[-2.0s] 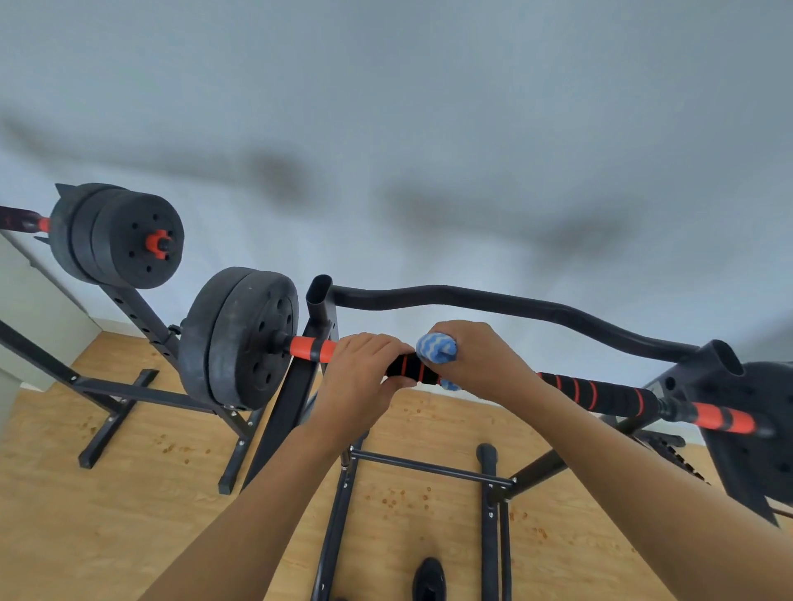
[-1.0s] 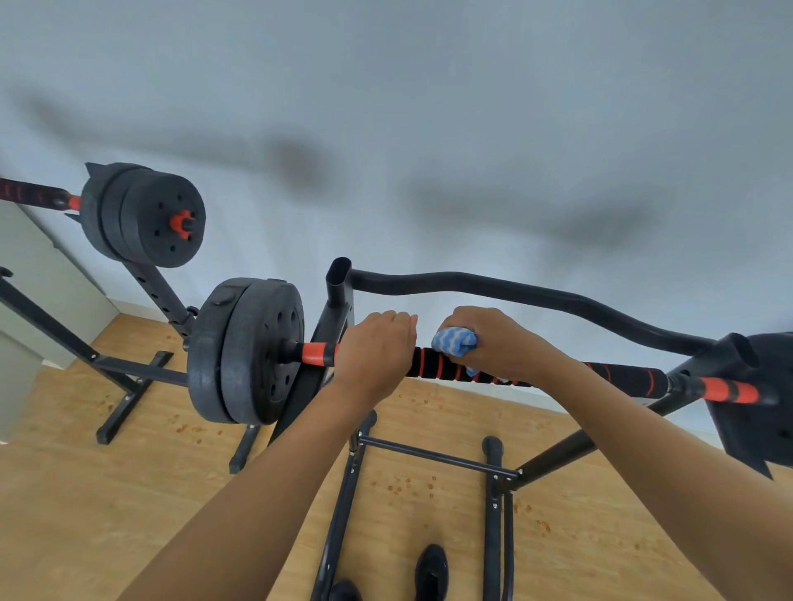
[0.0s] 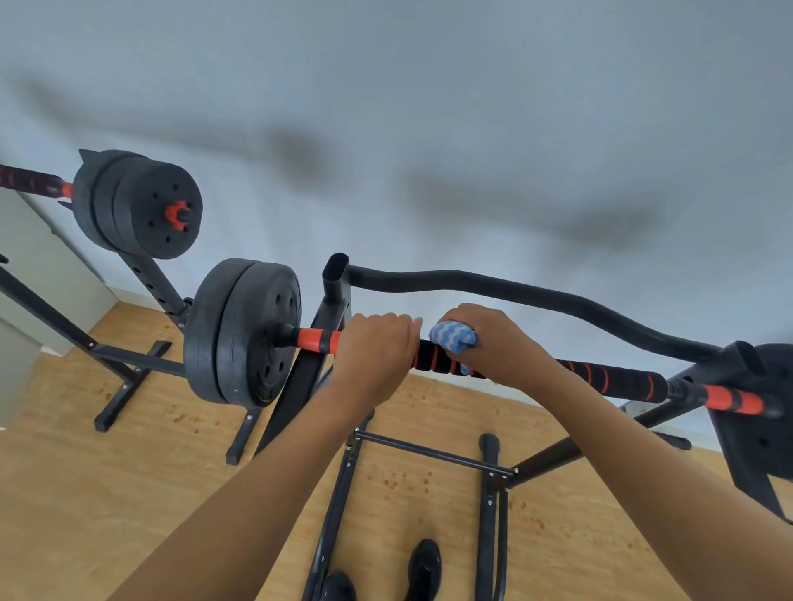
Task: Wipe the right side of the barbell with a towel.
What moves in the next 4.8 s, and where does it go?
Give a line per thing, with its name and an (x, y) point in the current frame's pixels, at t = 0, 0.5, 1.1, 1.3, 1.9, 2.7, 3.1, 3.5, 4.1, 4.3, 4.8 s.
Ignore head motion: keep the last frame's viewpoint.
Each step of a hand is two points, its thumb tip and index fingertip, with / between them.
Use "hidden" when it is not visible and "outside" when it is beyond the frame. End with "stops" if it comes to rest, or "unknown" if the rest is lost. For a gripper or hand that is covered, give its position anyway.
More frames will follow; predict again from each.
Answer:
blue and white zigzag towel: (454, 337) (455, 341) (452, 340) (456, 338) (454, 334) (450, 340) (456, 331) (449, 345) (446, 344) (445, 361) (472, 329)
left hand: (407, 340)/(407, 327) (407, 350)/(406, 334) (390, 354)/(396, 350) (397, 353)/(404, 326) (403, 344)/(412, 323) (404, 343)/(409, 328) (405, 349)/(408, 332) (406, 355)/(414, 311) (423, 365)/(414, 338) (425, 365)/(412, 342) (429, 365)/(426, 334)
right hand: (453, 345)/(443, 334) (458, 354)/(446, 337) (459, 354)/(454, 344) (462, 347)/(454, 337) (457, 349)/(449, 344) (454, 353)/(444, 340) (458, 346)/(454, 334) (444, 359)/(437, 343) (447, 355)/(438, 336) (439, 369)/(436, 355) (459, 334)/(469, 338)

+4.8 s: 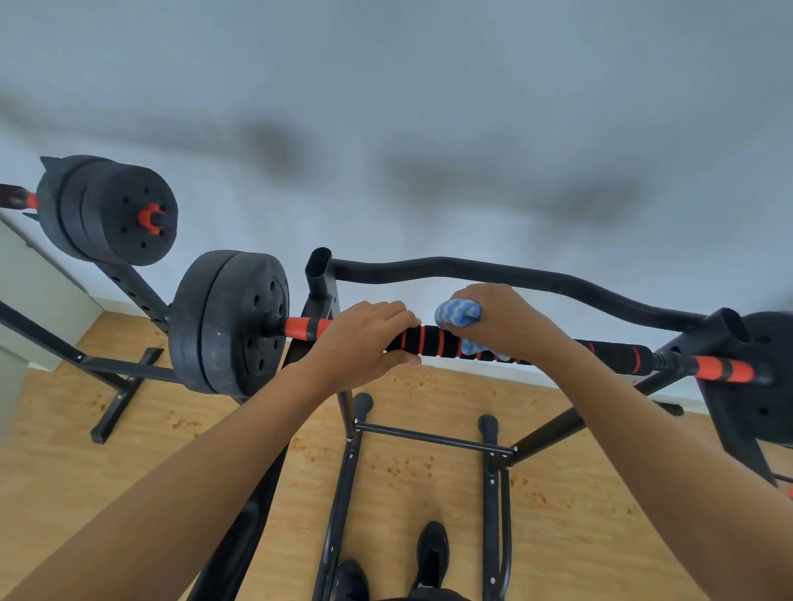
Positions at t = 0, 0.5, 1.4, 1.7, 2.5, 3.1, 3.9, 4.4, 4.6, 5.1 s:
left hand: (419, 354)/(414, 324) (422, 333)/(414, 319) (417, 340)/(418, 307) (416, 334)/(414, 321) (424, 351)/(418, 322) (418, 344)/(416, 323) (425, 335)/(424, 323) (426, 332)/(428, 315) (424, 331)/(430, 316) (412, 325)/(387, 323)
right hand: (447, 322)/(457, 325) (458, 338)/(462, 335) (472, 321)/(475, 321) (466, 321)/(470, 327) (457, 339)/(455, 334) (452, 329)/(451, 326) (446, 333)/(443, 320) (452, 326)/(448, 320) (457, 333)/(447, 324) (448, 313)/(450, 313)

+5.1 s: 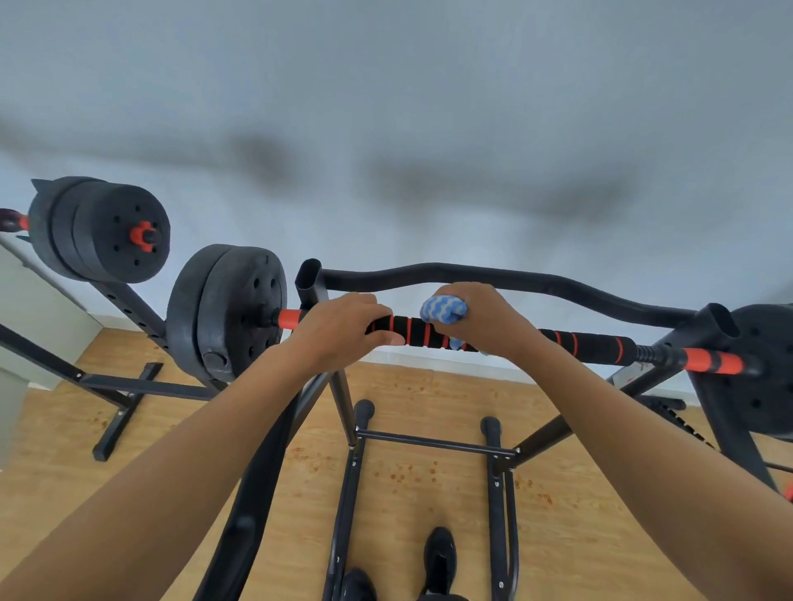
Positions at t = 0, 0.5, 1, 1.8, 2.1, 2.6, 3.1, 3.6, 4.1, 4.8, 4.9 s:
blue and white zigzag towel: (444, 311) (447, 329) (444, 333) (443, 341) (441, 324) (443, 343) (439, 342) (436, 326) (439, 321) (440, 353) (452, 345)
left hand: (403, 332)/(379, 331) (406, 322)/(383, 331) (408, 343)/(398, 339) (415, 339)/(406, 347) (405, 361)/(406, 336) (410, 352)/(410, 331) (406, 347)/(403, 331) (404, 353)/(398, 340) (408, 338)/(406, 321) (412, 339)/(404, 345) (412, 342)/(404, 344)
right hand: (438, 319)/(441, 318) (447, 341)/(442, 328) (446, 342)/(444, 336) (444, 345)/(432, 335) (437, 334)/(433, 330) (440, 351)/(432, 336) (438, 352)/(430, 340) (443, 332)/(438, 333) (445, 335)/(438, 329) (438, 360)/(429, 348) (450, 345)/(438, 340)

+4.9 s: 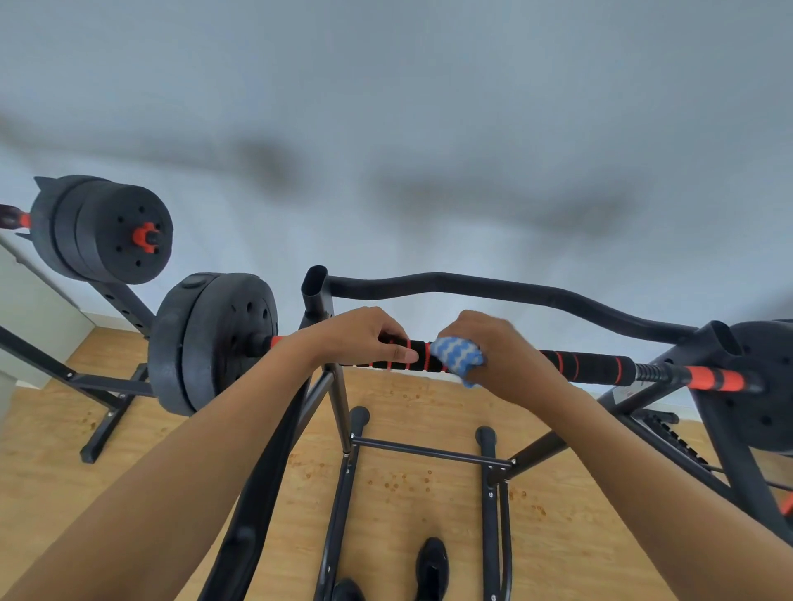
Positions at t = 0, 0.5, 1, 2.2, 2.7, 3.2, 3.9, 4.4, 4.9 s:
blue and white zigzag towel: (457, 356) (463, 341) (467, 337) (460, 353) (460, 352) (458, 340) (458, 343) (459, 349) (457, 359)
left hand: (418, 351)/(408, 353) (428, 369)/(422, 349) (430, 363)/(421, 340) (423, 358)/(415, 347) (420, 370)/(418, 348) (421, 356)/(420, 333) (422, 348)/(415, 328) (425, 346)/(417, 332) (425, 348)/(415, 345)
right hand: (455, 355)/(443, 350) (454, 356)/(459, 350) (462, 353)/(458, 341) (454, 366)/(451, 338) (460, 362)/(448, 344) (456, 339)/(451, 334) (451, 344)/(447, 326) (453, 357)/(446, 327) (454, 366)/(445, 339)

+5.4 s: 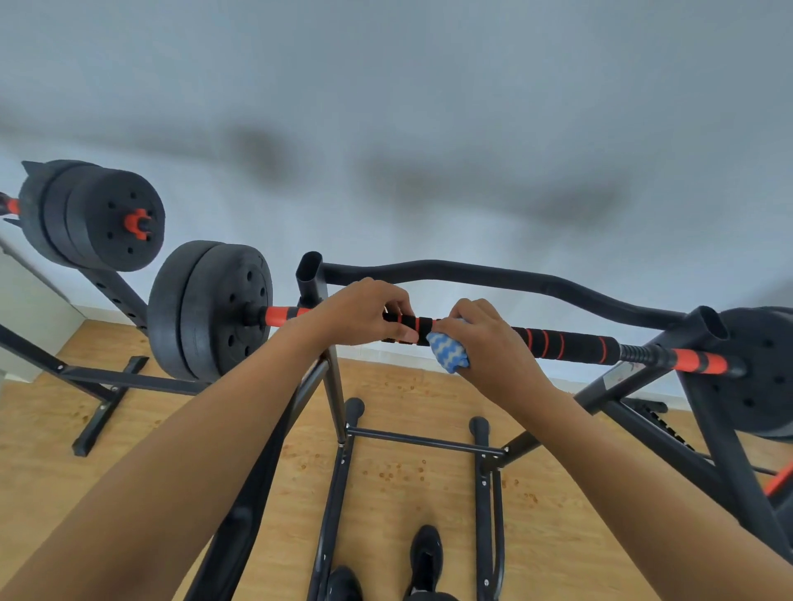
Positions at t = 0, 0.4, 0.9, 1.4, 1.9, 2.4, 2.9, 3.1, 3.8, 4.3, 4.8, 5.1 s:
blue and white zigzag towel: (449, 352) (488, 321) (466, 324) (465, 329) (468, 324) (468, 328) (466, 330) (467, 324) (461, 334) (459, 336) (460, 339) (463, 363)
left hand: (415, 334)/(407, 324) (427, 347)/(418, 320) (433, 341)/(424, 324) (435, 351)/(431, 324) (435, 334)/(422, 319) (433, 347)/(407, 323) (417, 344)/(403, 323) (441, 336)/(400, 330) (418, 288)/(374, 323) (395, 322)/(392, 297) (409, 317)/(410, 301) (396, 308)/(401, 295)
right hand: (445, 362)/(438, 332) (495, 323)/(493, 334) (471, 325)/(472, 339) (463, 328)/(458, 319) (466, 323)/(459, 315) (464, 330)/(457, 311) (461, 334)/(456, 312) (462, 324)/(457, 305) (463, 331)/(456, 313) (462, 335)/(457, 314) (463, 342)/(458, 317) (464, 374)/(457, 346)

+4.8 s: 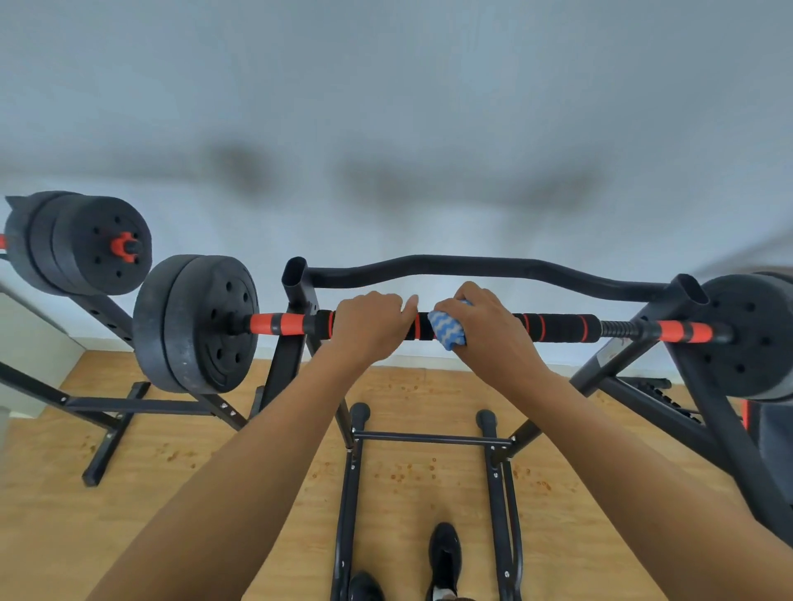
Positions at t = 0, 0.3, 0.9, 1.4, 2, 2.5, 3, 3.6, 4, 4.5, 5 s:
blue and white zigzag towel: (446, 330) (452, 353) (525, 308) (523, 312) (508, 318) (531, 312) (527, 314) (530, 317) (539, 330) (531, 350) (556, 364)
barbell with black plates and orange-striped grip: (471, 327) (467, 323) (482, 347) stops
left hand: (396, 313)/(396, 298) (382, 305)/(386, 293) (502, 310)/(490, 295) (493, 283)/(496, 285) (460, 283)/(467, 290) (516, 294)/(492, 287) (500, 330)/(507, 284) (524, 321)/(519, 253) (505, 324)/(494, 327) (533, 294)/(497, 277) (532, 342)/(516, 309)
right hand: (449, 332)/(443, 308) (454, 363)/(444, 336) (523, 274)/(499, 290) (527, 299)/(515, 282) (539, 289)/(516, 312) (539, 276)/(532, 274) (576, 264)/(566, 281) (569, 299)/(548, 266) (564, 310)/(566, 294) (558, 348)/(542, 329) (556, 326)/(590, 300)

